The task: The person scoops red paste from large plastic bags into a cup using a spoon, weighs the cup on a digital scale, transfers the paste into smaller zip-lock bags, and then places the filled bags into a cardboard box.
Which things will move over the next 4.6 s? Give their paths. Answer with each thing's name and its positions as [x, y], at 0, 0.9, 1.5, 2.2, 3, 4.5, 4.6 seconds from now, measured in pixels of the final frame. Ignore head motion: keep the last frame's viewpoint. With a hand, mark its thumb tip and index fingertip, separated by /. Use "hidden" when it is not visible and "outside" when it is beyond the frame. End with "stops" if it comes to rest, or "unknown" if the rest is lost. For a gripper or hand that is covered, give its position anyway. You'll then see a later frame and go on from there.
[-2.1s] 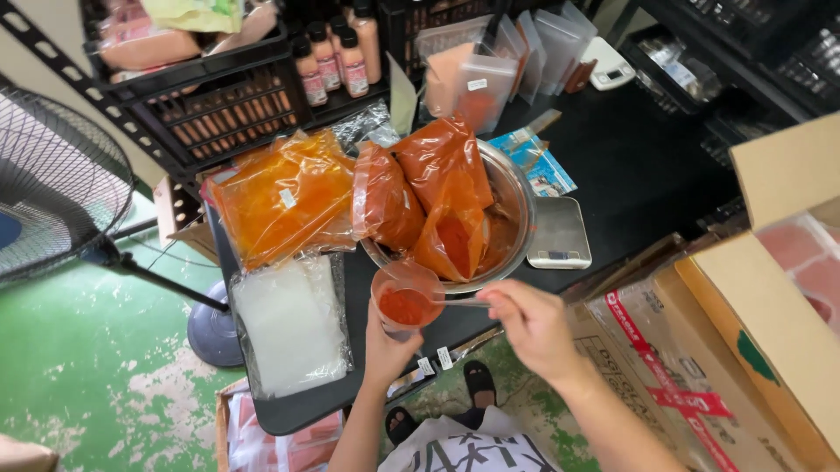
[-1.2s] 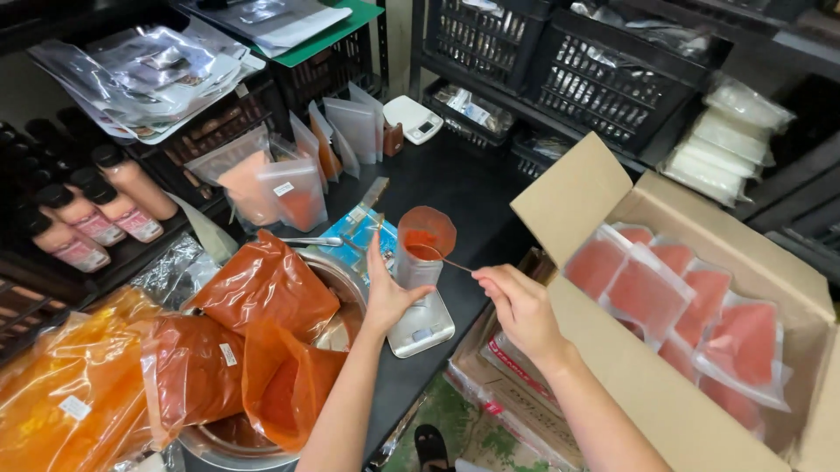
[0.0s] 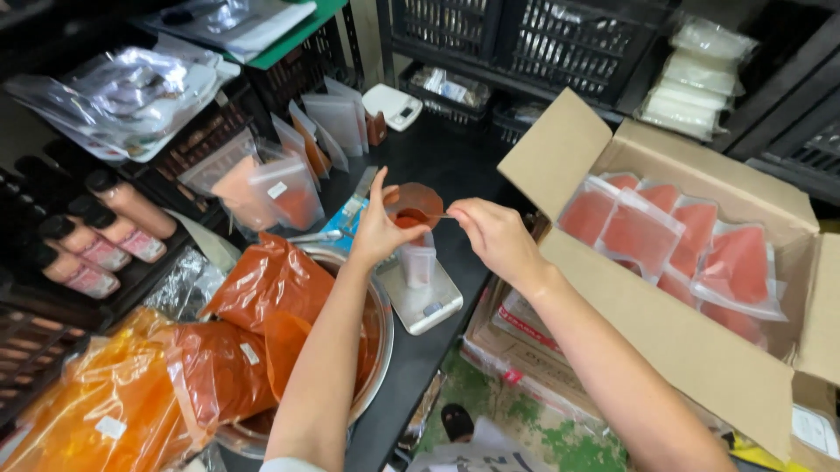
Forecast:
metal spoon: [444, 216] [446, 209] [455, 191] [377, 281] [297, 372] [308, 378] [307, 373]
open plastic bag of red paste: [286, 344] [286, 344] [286, 344] [302, 368] [304, 359] [312, 383] [303, 380]
left hand: [428, 230]/[383, 164] [429, 229]/[380, 164] [424, 241]/[369, 170] [274, 369]/[263, 376] [256, 369]/[291, 364] [289, 390]/[290, 372] [275, 394]/[282, 374]
right hand: [446, 213]/[441, 214] [457, 204]/[450, 208] [519, 183]/[500, 187] [307, 365]/[304, 362] [292, 360]/[298, 366] [306, 362]/[304, 367] [314, 354]/[310, 356]

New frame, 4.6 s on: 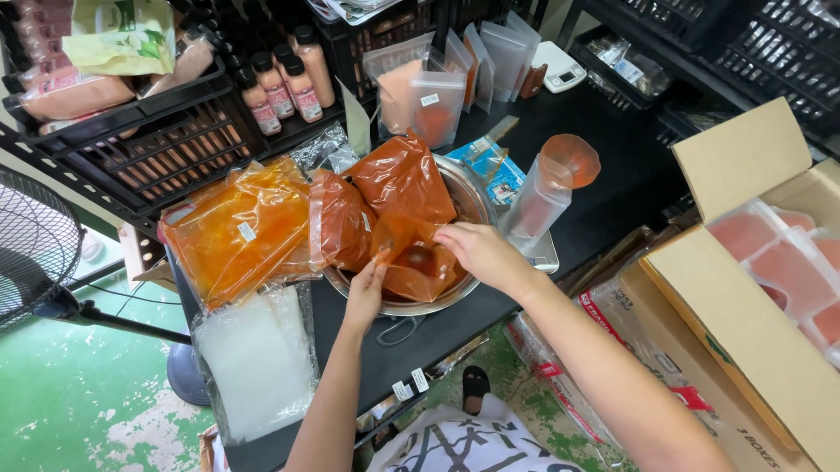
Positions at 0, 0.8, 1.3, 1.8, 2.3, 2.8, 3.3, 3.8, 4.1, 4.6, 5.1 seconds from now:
metal spoon: [427, 252] [412, 253] [414, 256] [417, 259] [419, 262] [418, 264] [418, 267] [418, 269] [413, 291] [444, 251] [429, 254]
open plastic bag of red paste: [413, 260] [407, 259] [407, 259] [406, 263] [411, 261] [411, 256] [407, 256] [402, 250] [404, 252] [422, 254] [429, 270]
left hand: [384, 262]/[392, 251] [403, 288]/[383, 267] [391, 282]/[385, 275] [410, 300]/[391, 260] [379, 256]/[396, 245] [350, 243]/[388, 258] [358, 237]/[380, 243] [367, 238]/[373, 240] [355, 243]/[380, 247] [398, 229]/[400, 238] [428, 238]/[429, 250]
right hand: [440, 238]/[433, 239] [417, 234]/[418, 243] [447, 263]/[447, 267] [428, 273]/[432, 275] [424, 256]/[440, 258] [432, 273]/[433, 274] [432, 273]/[433, 277] [425, 274]/[433, 288] [431, 305]/[435, 299] [471, 251]/[472, 241] [460, 277]/[463, 274]

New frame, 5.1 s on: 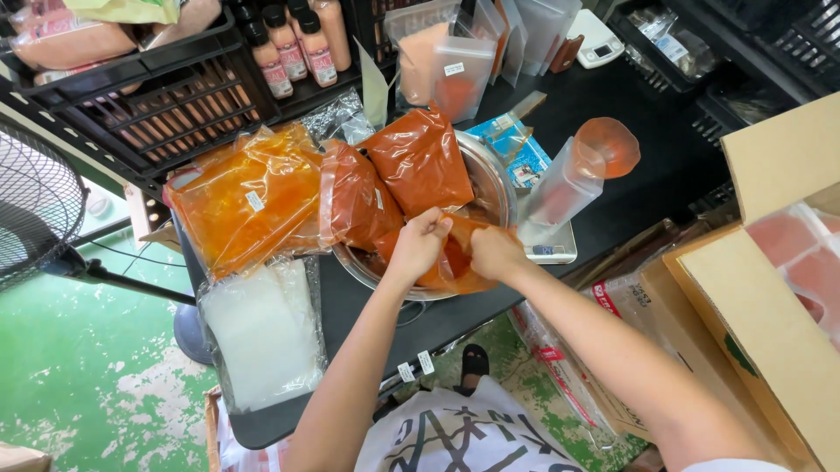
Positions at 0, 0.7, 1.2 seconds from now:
metal spoon: [447, 240] [424, 244] [454, 259]
left hand: [448, 223]/[448, 235] [409, 246]/[402, 260] [420, 266]/[416, 279]
right hand: [476, 263]/[479, 260] [446, 251]/[448, 249] [477, 244]/[478, 251]

